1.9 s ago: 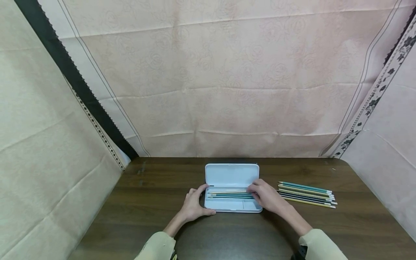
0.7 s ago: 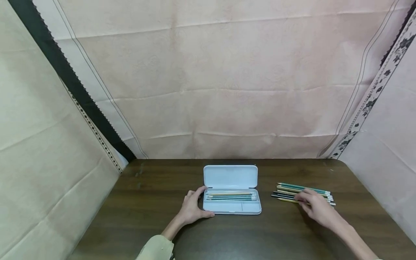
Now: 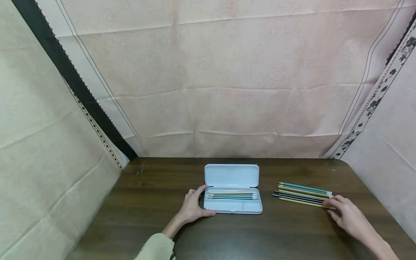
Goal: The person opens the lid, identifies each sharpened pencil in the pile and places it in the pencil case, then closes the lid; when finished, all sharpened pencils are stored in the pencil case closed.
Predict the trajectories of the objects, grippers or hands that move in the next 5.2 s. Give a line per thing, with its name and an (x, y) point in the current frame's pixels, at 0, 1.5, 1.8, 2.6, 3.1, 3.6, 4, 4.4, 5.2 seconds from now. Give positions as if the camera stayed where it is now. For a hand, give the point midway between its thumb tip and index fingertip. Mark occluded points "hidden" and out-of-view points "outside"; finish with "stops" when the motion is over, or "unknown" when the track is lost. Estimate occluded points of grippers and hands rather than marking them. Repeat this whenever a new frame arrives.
yellow pencil: (306, 203) (305, 205) (305, 205) (289, 200) (273, 198) (260, 196) (250, 196) (240, 197) (234, 197)
right hand: (324, 210) (324, 210) (323, 211) (306, 204) (289, 200) (276, 198) (266, 198) (259, 198) (250, 199)

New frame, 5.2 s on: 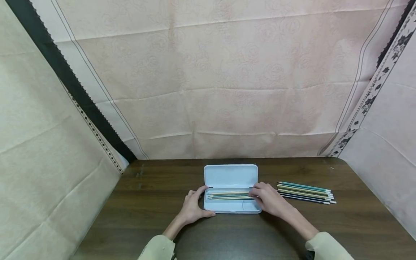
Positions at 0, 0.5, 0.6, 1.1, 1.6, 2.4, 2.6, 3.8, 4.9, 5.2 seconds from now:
right hand: (249, 199) (260, 195) (266, 194) (294, 190) (310, 189) (317, 190) (316, 190) (313, 190) stops

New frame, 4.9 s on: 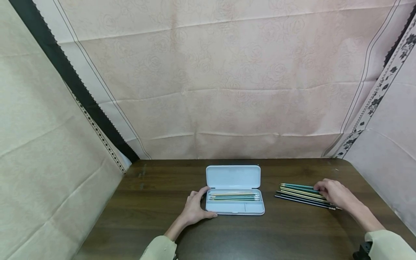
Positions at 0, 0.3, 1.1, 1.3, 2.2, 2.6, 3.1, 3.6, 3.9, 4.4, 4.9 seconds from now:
teal pencil: (306, 189) (306, 189) (296, 188) (290, 190) (271, 195) (260, 194) (243, 196) (235, 197) (233, 198) hidden hidden
right hand: (316, 192) (315, 191) (307, 192) (302, 192) (283, 195) (272, 195) (258, 196) (248, 198) (245, 198) (251, 193) (297, 183)

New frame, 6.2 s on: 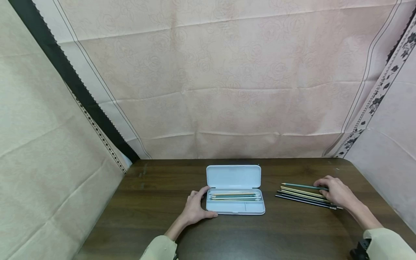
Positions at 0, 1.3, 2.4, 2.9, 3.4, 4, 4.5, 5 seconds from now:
teal pencil: (307, 186) (305, 188) (294, 189) (284, 191) (275, 192) (263, 193) (252, 194) (243, 196)
right hand: (316, 189) (316, 190) (305, 190) (298, 191) (289, 191) (276, 193) (266, 194) (257, 194)

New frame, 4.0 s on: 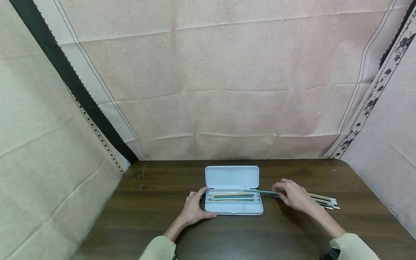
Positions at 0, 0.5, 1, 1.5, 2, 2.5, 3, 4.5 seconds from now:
teal pencil: (262, 191) (251, 193) (242, 194) (237, 195) (234, 196) (234, 196) hidden hidden
right hand: (274, 193) (264, 194) (256, 194) (249, 194) (245, 195) (242, 196) (249, 190) (254, 169)

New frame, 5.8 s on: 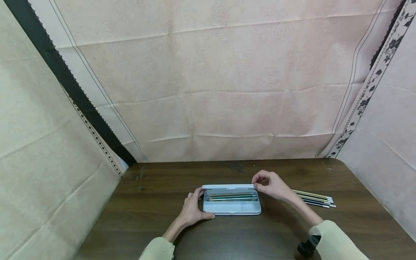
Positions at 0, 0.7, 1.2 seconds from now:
left hand: (208, 200) (201, 190) (210, 192)

